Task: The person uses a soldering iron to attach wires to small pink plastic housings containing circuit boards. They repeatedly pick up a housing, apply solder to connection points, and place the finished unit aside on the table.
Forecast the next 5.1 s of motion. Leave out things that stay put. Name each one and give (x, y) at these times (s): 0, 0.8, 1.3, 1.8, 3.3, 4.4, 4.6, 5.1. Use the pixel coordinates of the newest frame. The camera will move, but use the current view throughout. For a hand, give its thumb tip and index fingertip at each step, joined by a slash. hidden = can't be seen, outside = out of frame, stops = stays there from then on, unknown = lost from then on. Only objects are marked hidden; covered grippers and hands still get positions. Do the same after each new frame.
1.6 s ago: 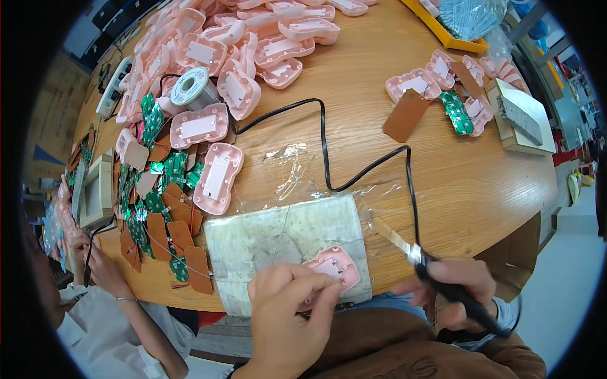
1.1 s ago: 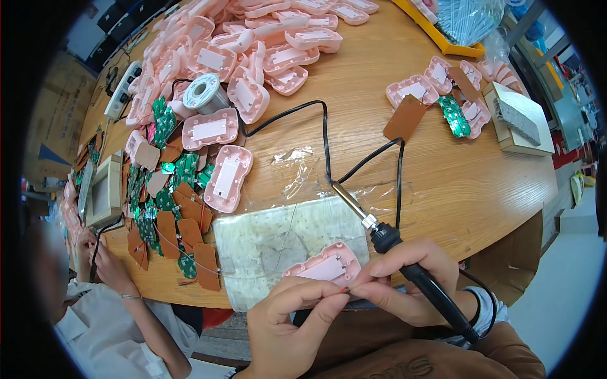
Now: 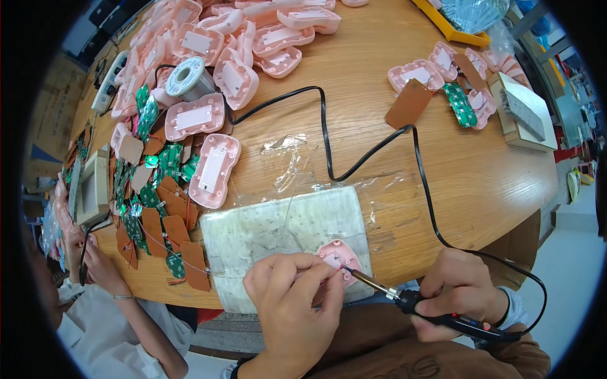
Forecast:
black soldering iron: (432, 310) (442, 294) (431, 293) (449, 279) (468, 274) (471, 259) (472, 263) (483, 252)
pink plastic housing: (332, 263) (333, 265) (333, 264) (335, 265) (296, 248) (457, 65) stops
pink plastic housing: (235, 81) (235, 81) (235, 81) (235, 81) (235, 81) (243, 86) (262, 125) (333, 259)
green circuit board with wires: hidden hidden hidden hidden (254, 281) (428, 44) stops
left hand: (330, 278)/(327, 274) (328, 276)/(325, 277) (324, 271)/(324, 275) (325, 270)/(325, 271) (305, 280)/(288, 235) (243, 82)/(222, 79) (257, 79)/(229, 75) (326, 293)/(324, 282)
right hand: (412, 318)/(424, 308) (423, 304)/(438, 290) (412, 304)/(421, 293) (428, 290)/(445, 276) (445, 277)/(461, 268) (456, 264)/(470, 252) (457, 270)/(472, 255) (471, 259)/(485, 243)

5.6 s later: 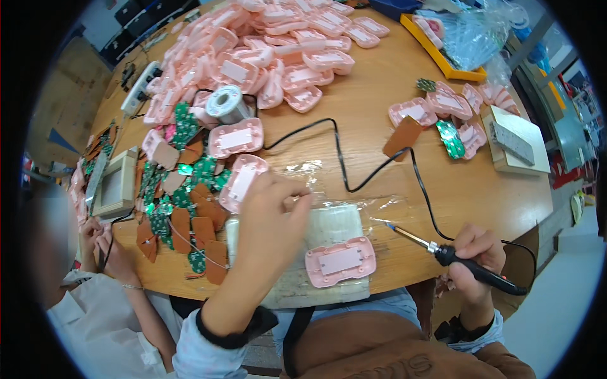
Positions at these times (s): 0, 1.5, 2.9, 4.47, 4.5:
black soldering iron: (459, 262) (418, 299) (452, 274) (420, 267) (426, 262)
green circuit board with wires: (196, 261) (196, 261) (199, 262) (297, 291) (298, 293)
thin solder wire: (305, 197) (316, 289) (308, 238) stops
left hand: (307, 197)/(301, 194) (323, 284)/(322, 280) (208, 256)/(198, 250) (337, 295)/(338, 277) (341, 294)/(342, 279)
right hand: (449, 271)/(464, 254) (400, 305)/(412, 294) (441, 281)/(456, 268) (375, 303)/(402, 274) (377, 301)/(405, 271)

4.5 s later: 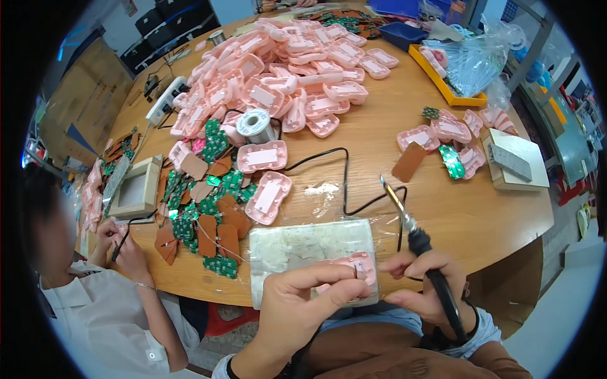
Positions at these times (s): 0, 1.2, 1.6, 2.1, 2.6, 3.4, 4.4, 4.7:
black soldering iron: (427, 262) (429, 305) (432, 302) (433, 297) (435, 297) (428, 293) (443, 292) (449, 290)
left hand: (355, 289)/(356, 277) (350, 283)/(350, 278) (350, 282)/(350, 278) (351, 281)/(350, 278) (351, 281)/(349, 278) (348, 276)/(349, 271) (351, 277)/(350, 273) (344, 298)/(343, 265)
right hand: (385, 299)/(409, 270) (410, 314)/(423, 299) (416, 312)/(428, 297) (417, 307)/(429, 294) (419, 307)/(431, 294) (412, 302)/(422, 289) (427, 300)/(440, 286) (434, 297)/(447, 285)

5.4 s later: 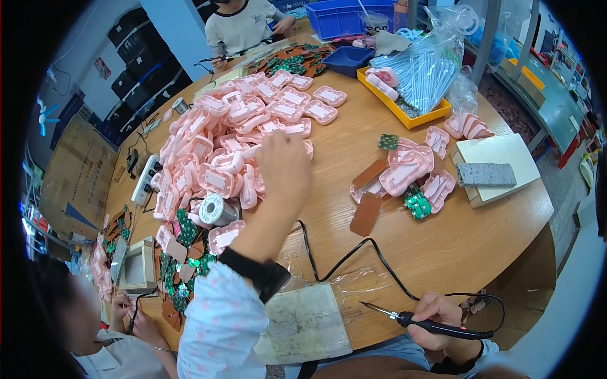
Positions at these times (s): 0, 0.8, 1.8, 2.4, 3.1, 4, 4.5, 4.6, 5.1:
black soldering iron: (425, 324) (424, 322) (389, 354) (386, 356) (396, 354) (411, 345) (421, 322) (416, 321) (366, 337)
pink plastic housing: (296, 149) (315, 334) (319, 331) (320, 331) (316, 331) (309, 335) stops
green circuit board with wires: (216, 330) (216, 330) (216, 330) (216, 330) (216, 330) (216, 330) (216, 330) (218, 330) (242, 372)
thin solder wire: hidden hidden (323, 331) (324, 330) (327, 336) (294, 321) (266, 315) stops
left hand: (307, 154)/(297, 146) (306, 304)/(292, 300) (314, 337)/(311, 336) (317, 338)/(310, 335) (321, 342)/(315, 340) (297, 327)/(287, 324) (215, 328)/(199, 326) (211, 329)/(192, 329) (238, 374)/(226, 369)
right hand: (407, 330)/(418, 319) (411, 326)/(423, 315) (376, 359)/(379, 352) (376, 359)/(376, 356) (381, 363)/(386, 354) (395, 353)/(406, 345) (410, 329)/(423, 318) (405, 329)/(417, 317) (355, 368)/(348, 337)

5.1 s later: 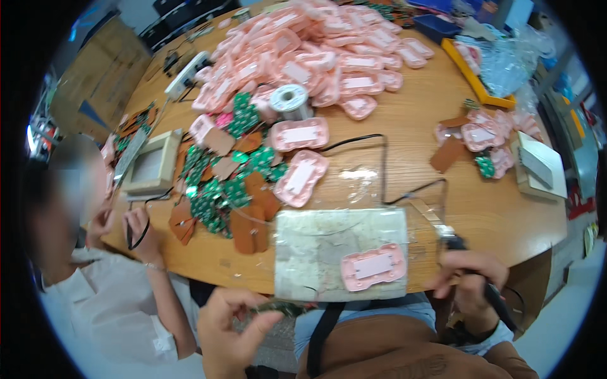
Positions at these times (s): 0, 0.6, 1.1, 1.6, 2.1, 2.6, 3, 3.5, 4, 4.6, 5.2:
black soldering iron: (467, 261) (459, 273) (452, 242) (464, 243) (465, 252) (468, 258) (459, 270) (473, 292) (457, 298) (464, 294) (464, 289)
pink plastic housing: (373, 266) (373, 266) (373, 266) (373, 266) (373, 266) (373, 266) (373, 266) (383, 263) stops
green circuit board with wires: (277, 308) (345, 288) (372, 331) (352, 299) (370, 310) (372, 299) (373, 292) (374, 284) hidden hidden hidden
left hand: (270, 311)/(256, 302) (339, 296)/(322, 293) (357, 334)/(349, 323) (329, 296)/(321, 279) (352, 314)/(347, 301) (406, 288)/(405, 278) (344, 279)/(351, 272) (379, 277)/(377, 271) (382, 278)/(379, 276) (379, 277)/(376, 276) (377, 271)/(374, 271)
right hand: (443, 302)/(448, 260) (403, 295)/(422, 284) (412, 282)/(427, 247) (421, 278)/(443, 241) (421, 283)/(435, 248) (414, 282)/(444, 257) (420, 303)/(428, 261) (456, 303)/(475, 282) (438, 309)/(451, 294) (446, 305)/(459, 288) (446, 299)/(460, 285)

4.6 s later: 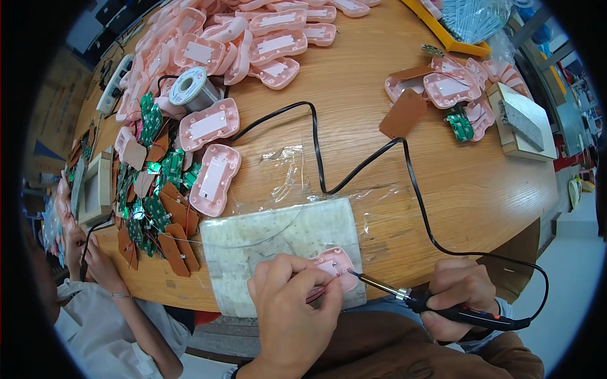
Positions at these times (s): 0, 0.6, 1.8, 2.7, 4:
black soldering iron: (439, 306) (439, 301) (444, 264) (511, 232) (461, 234)
pink plastic housing: (331, 271) (331, 270) (333, 271) (396, 56) outside
left hand: (331, 285)/(325, 285) (326, 280)/(322, 281) (325, 273)/(316, 279) (404, 104)/(348, 25) (177, 159)/(167, 153)
right hand: (417, 317)/(431, 302) (417, 312)/(432, 299) (431, 296)/(415, 243) (510, 248)/(496, 231) (455, 237)/(445, 223)

